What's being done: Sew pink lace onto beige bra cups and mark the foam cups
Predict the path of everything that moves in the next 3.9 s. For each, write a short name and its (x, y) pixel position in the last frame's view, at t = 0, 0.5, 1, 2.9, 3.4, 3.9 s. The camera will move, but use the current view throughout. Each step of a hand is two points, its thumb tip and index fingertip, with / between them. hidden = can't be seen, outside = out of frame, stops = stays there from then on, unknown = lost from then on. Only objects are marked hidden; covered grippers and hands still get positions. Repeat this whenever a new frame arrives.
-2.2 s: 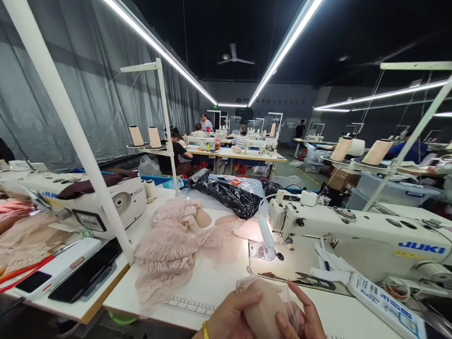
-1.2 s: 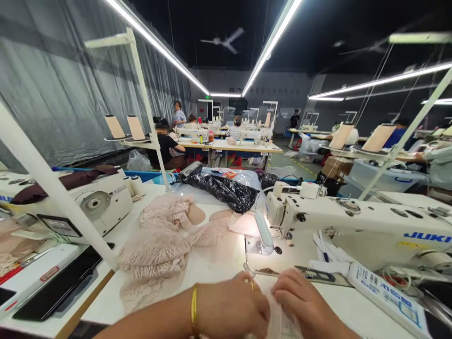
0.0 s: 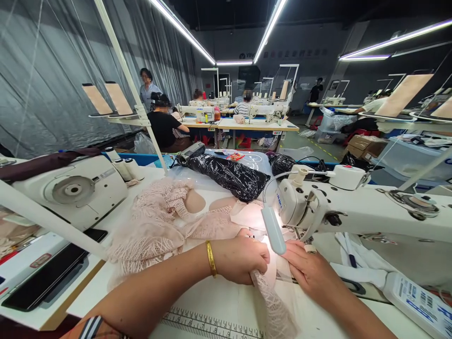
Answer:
beige bra cup with pink lace: (274, 287) (275, 282) (276, 277) (259, 231) (270, 249) (270, 244)
left hand: (256, 280)/(250, 277) (254, 268)/(250, 268) (247, 255)/(249, 265) (265, 261)/(261, 252) (256, 267)/(256, 265) unknown
right hand: (293, 258)/(273, 254) (292, 258)/(273, 253) (290, 276)/(276, 278) (286, 269)/(272, 251) (300, 260)/(284, 254) (301, 253)/(286, 244)

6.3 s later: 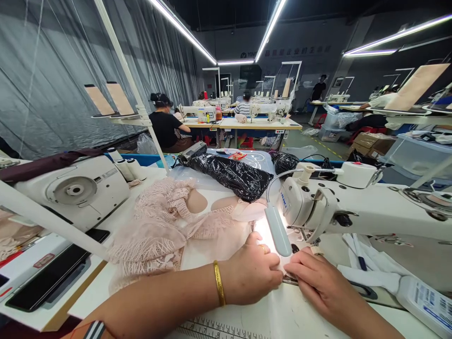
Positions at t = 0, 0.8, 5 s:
beige bra cup with pink lace: (268, 235) (263, 227) (153, 225)
right hand: (300, 274)/(286, 277) (291, 260)/(295, 273) outside

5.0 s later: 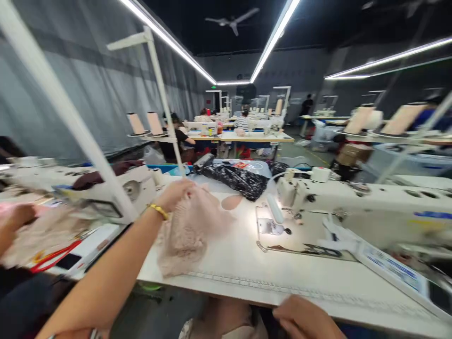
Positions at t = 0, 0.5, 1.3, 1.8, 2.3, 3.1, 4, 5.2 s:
beige bra cup with pink lace: (198, 207) (231, 229) (211, 248) (225, 278) (191, 241) hidden hidden hidden
pink lace and mesh piece: (218, 221) (218, 221) (218, 221) (218, 221) (218, 221) (245, 238) (257, 263) (254, 260)
black thread snips: (321, 250) (314, 251) (285, 276) (260, 264) (314, 265) (336, 264) stops
left hand: (197, 178)/(194, 185) (249, 234)/(251, 229) (224, 232)/(228, 226) (256, 280)/(259, 238) (217, 216)/(224, 206) (248, 219)/(243, 223) (259, 245)/(258, 245) (240, 226)/(240, 238)
right hand: (292, 304)/(283, 303) (316, 251)/(311, 253) (283, 277)/(280, 268) (263, 262)/(257, 257) (309, 265)/(307, 255) (266, 250)/(264, 238) (272, 245)/(268, 244) (275, 239)/(274, 252)

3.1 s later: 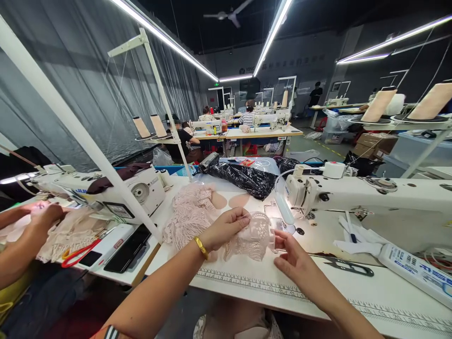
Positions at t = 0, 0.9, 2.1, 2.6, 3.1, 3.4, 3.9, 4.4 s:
pink lace and mesh piece: (251, 238) (264, 263) (261, 261) (257, 264) (253, 253) (255, 251) (258, 262) (265, 230)
oval beige foam cup: (239, 201) (239, 201) (239, 201) (239, 201) (242, 198) (247, 202) (256, 236) (262, 222)
left hand: (253, 220)/(248, 223) (265, 245)/(265, 245) (245, 227)/(245, 238) (255, 231)/(257, 223) (245, 208)/(245, 202) (244, 203)/(242, 206) (267, 248)/(267, 231) (254, 229)/(254, 234)
right hand: (273, 251)/(270, 238) (279, 246)/(275, 244) (282, 241)/(282, 253) (276, 243)/(280, 251) (277, 240)/(281, 248) (280, 236)/(278, 239) (276, 240)/(277, 237) (284, 240)/(276, 241)

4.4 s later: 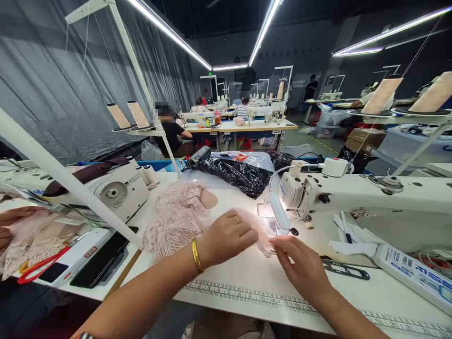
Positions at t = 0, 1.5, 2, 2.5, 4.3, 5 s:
pink lace and mesh piece: (258, 235) (245, 222) (242, 219) (239, 218) (272, 271) (271, 269)
oval beige foam cup: (254, 231) hidden hidden hidden (282, 304) (270, 275)
left hand: (246, 235)/(246, 241) (275, 241)/(268, 238) unknown
right hand: (279, 247)/(270, 248) (293, 240)/(282, 242) (294, 237)/(288, 242) (291, 237)/(288, 244) (297, 265)/(294, 245) (289, 274)/(293, 249)

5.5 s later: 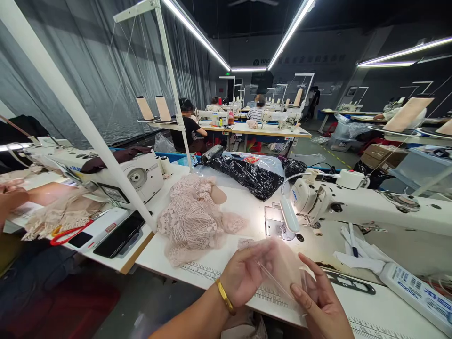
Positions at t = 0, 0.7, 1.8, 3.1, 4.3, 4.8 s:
pink lace and mesh piece: (279, 268) (281, 266) (287, 268) (300, 268) (290, 252) (290, 249)
oval beige foam cup: (282, 268) (285, 271) (291, 272) (289, 248) (283, 238) (282, 233)
left hand: (264, 245)/(266, 242) (275, 246)/(281, 243) (284, 248)/(290, 247) (279, 265)/(281, 265) (268, 240)/(269, 240) (268, 237)/(271, 238)
right hand: (297, 277)/(298, 255) (299, 282)/(302, 255) (300, 274)/(308, 252) (299, 239)/(291, 248) (303, 242)/(293, 248) (305, 243)/(295, 246)

